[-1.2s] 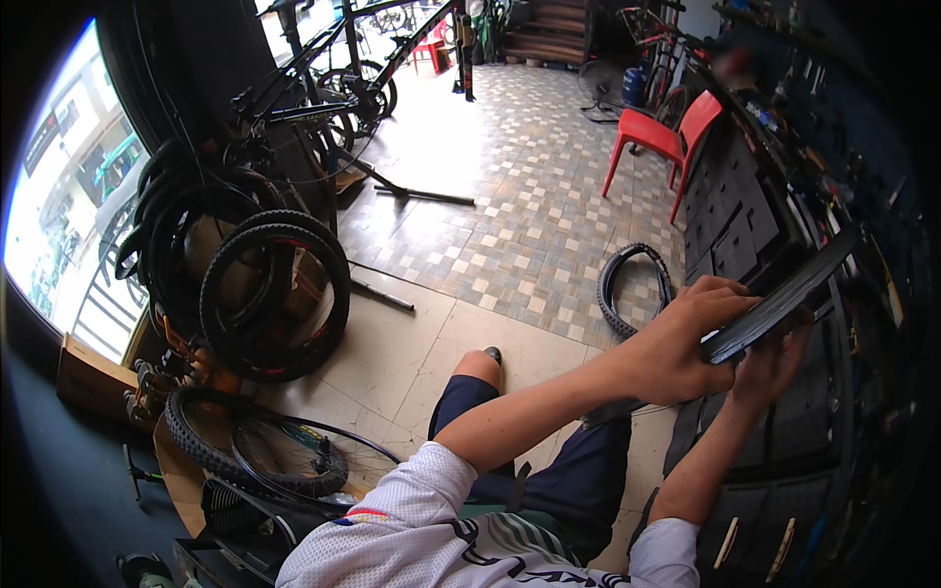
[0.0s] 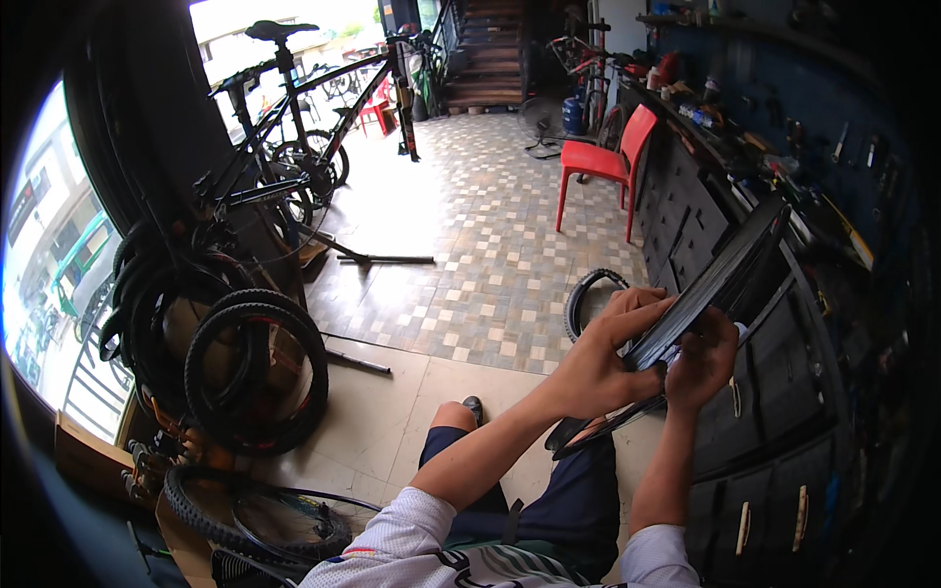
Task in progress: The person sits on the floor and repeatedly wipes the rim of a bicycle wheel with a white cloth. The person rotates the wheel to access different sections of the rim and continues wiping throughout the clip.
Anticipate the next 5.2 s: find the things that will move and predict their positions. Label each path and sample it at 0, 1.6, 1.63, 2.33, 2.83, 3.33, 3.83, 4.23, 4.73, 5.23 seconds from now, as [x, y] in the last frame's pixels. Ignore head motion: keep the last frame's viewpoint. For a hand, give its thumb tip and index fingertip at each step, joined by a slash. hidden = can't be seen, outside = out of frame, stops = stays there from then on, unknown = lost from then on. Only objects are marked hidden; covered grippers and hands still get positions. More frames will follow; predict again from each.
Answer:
left hand: [647, 379]/[675, 298] [639, 377]/[662, 281] [640, 376]/[662, 281] [620, 381]/[653, 304] [623, 374]/[648, 305] [622, 374]/[650, 303] [616, 375]/[647, 304] [617, 372]/[640, 299] stops
right hand: [687, 333]/[700, 310] [672, 335]/[691, 307] [672, 338]/[693, 305] [673, 304]/[670, 319] [648, 333]/[677, 307] [672, 307]/[668, 311] [672, 305]/[672, 305] [646, 329]/[678, 303] [646, 329]/[679, 303] [658, 327]/[683, 301]

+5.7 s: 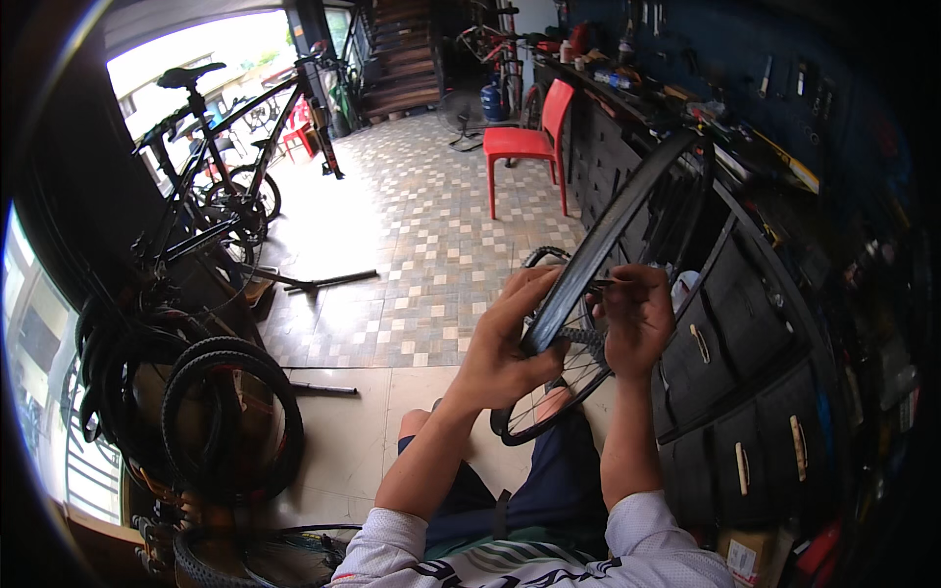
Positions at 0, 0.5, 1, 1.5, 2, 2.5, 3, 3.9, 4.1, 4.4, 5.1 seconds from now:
black spoked bicycle wheel without tire: [615, 279] [605, 273] [608, 277] [620, 283] [621, 284] [603, 289] [588, 285] [594, 293] [588, 289] [612, 294] [623, 288]
left hand: [556, 352]/[568, 273] [552, 345]/[565, 266] [555, 349]/[570, 266] [559, 358]/[580, 279] [534, 367]/[552, 282] [518, 386]/[546, 305] [536, 413]/[527, 343] [559, 358]/[564, 286] [556, 351]/[566, 281] [573, 362]/[582, 287] [574, 359]/[588, 281]
right hand: [601, 289]/[614, 267] [592, 287]/[612, 256] [611, 283]/[617, 268] [614, 291]/[631, 270] [628, 282]/[635, 257] [638, 250]/[642, 224] [603, 269]/[593, 244] [611, 291]/[610, 280] [594, 312]/[605, 276] [630, 288]/[626, 273] [602, 314]/[627, 288]

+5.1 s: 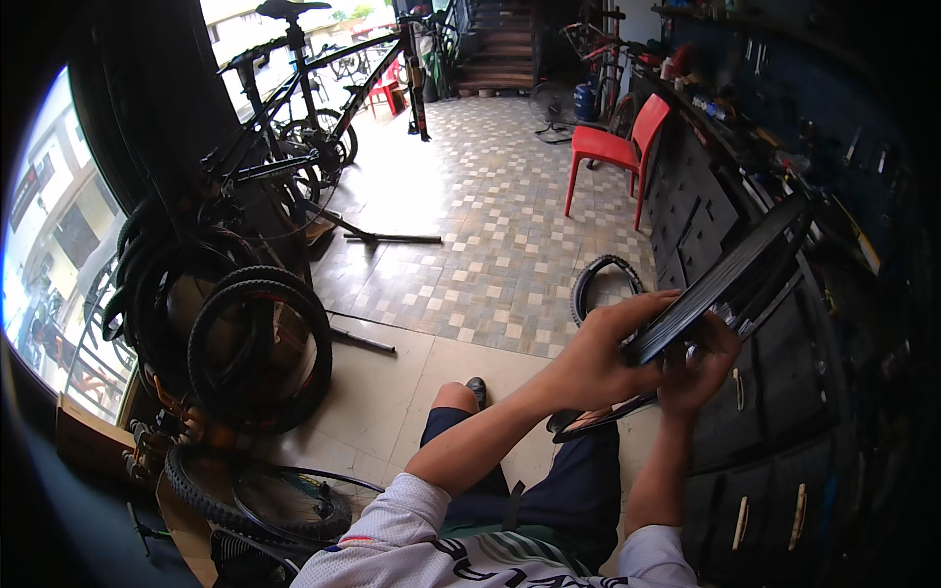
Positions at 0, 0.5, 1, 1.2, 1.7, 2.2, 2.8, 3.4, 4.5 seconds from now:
left hand: [646, 367]/[677, 296] [651, 373]/[688, 304] [656, 365]/[682, 298] [663, 369]/[690, 302] [660, 370]/[682, 302] [653, 371]/[676, 300] [648, 373]/[676, 303] [649, 384]/[679, 302] [654, 385]/[685, 303]
right hand: [676, 332]/[704, 313] [701, 318]/[699, 325] [691, 328]/[706, 316] [714, 313]/[714, 322] [699, 328]/[701, 316] [685, 331]/[697, 310] [688, 334]/[707, 314] [677, 344]/[708, 317] [696, 341]/[704, 328]

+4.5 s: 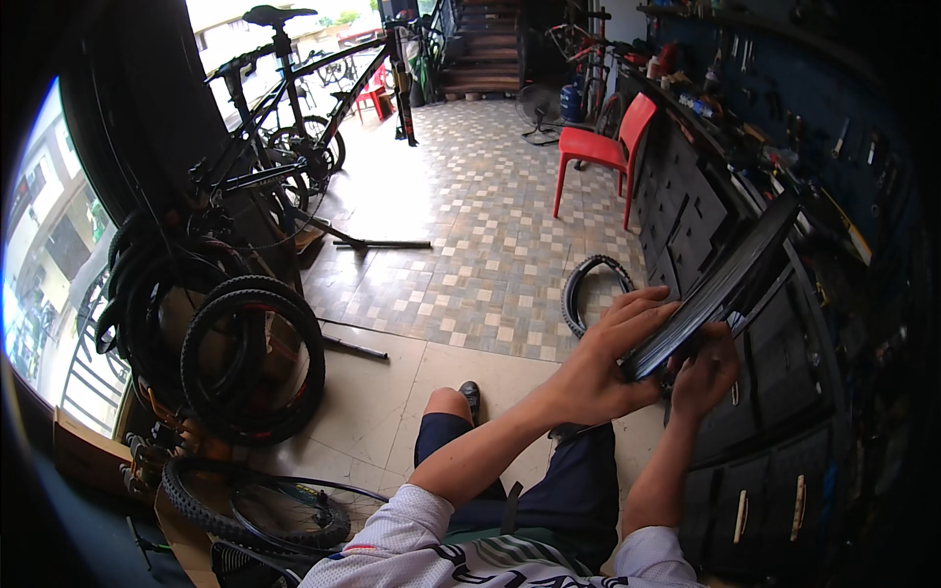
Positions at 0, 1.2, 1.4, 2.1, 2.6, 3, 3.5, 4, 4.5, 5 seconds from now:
left hand: [647, 384]/[676, 301] [635, 378]/[676, 300] [638, 381]/[679, 302] [628, 383]/[666, 308] [629, 383]/[667, 307] [630, 382]/[669, 303] [626, 377]/[659, 303] [627, 372]/[656, 297] [636, 385]/[664, 305] [633, 382]/[663, 304]
right hand: [688, 339]/[696, 326] [686, 341]/[691, 333] [688, 339]/[693, 333] [685, 338]/[700, 322] [674, 341]/[691, 319] [689, 327]/[695, 320] [686, 328]/[694, 316] [653, 336]/[688, 309] [698, 325]/[698, 315] [675, 335]/[678, 324]

